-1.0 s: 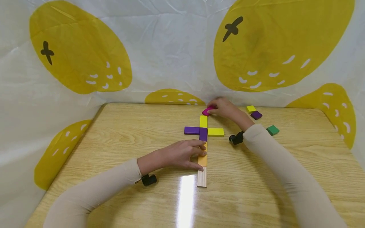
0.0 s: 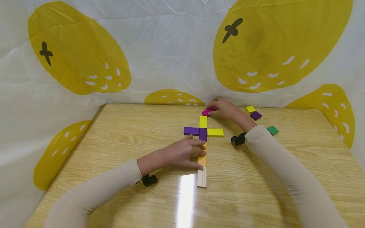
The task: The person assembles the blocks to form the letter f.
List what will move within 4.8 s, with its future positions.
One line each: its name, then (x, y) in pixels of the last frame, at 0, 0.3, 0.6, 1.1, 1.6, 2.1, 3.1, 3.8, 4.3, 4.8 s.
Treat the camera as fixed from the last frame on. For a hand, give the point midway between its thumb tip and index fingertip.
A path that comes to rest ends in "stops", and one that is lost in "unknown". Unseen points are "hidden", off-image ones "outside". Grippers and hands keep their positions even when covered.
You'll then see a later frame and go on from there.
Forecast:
small purple square block: (255, 116) (255, 116) (255, 116) (255, 116) (255, 116) (255, 116) (255, 116) (255, 116) (256, 119) (237, 114)
right hand: (212, 111) (212, 111) (211, 113) (212, 118) (212, 118) (212, 117) (226, 111) (261, 117) (259, 122) (241, 115)

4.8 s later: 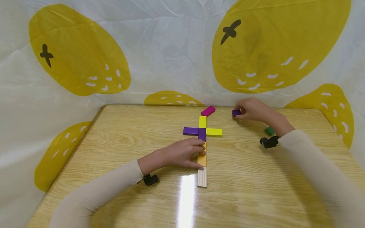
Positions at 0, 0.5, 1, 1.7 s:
small purple square block: (236, 114) (225, 109) (224, 107) (221, 106)
right hand: (240, 115) (229, 110) (228, 108) (224, 108)

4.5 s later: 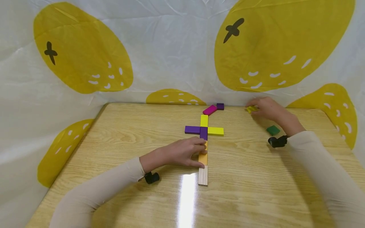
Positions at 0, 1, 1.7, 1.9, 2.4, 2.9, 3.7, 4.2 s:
small yellow square block: (250, 110) (248, 111) (233, 108) (231, 107) stops
right hand: (253, 111) (251, 113) (237, 110) (235, 109) (233, 110) (233, 110) (232, 111) (239, 109)

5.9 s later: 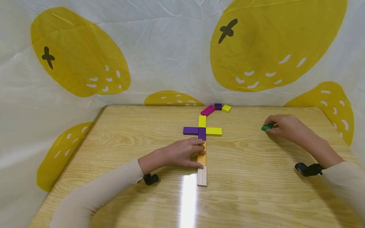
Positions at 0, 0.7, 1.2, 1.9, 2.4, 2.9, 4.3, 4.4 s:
small green square block: (267, 127) (246, 118) (242, 115) (240, 115) (237, 113) (236, 113) (232, 110) (233, 110)
right hand: (271, 130) (249, 119) (245, 115) (243, 117) (239, 116) (238, 116) (233, 111) (233, 111)

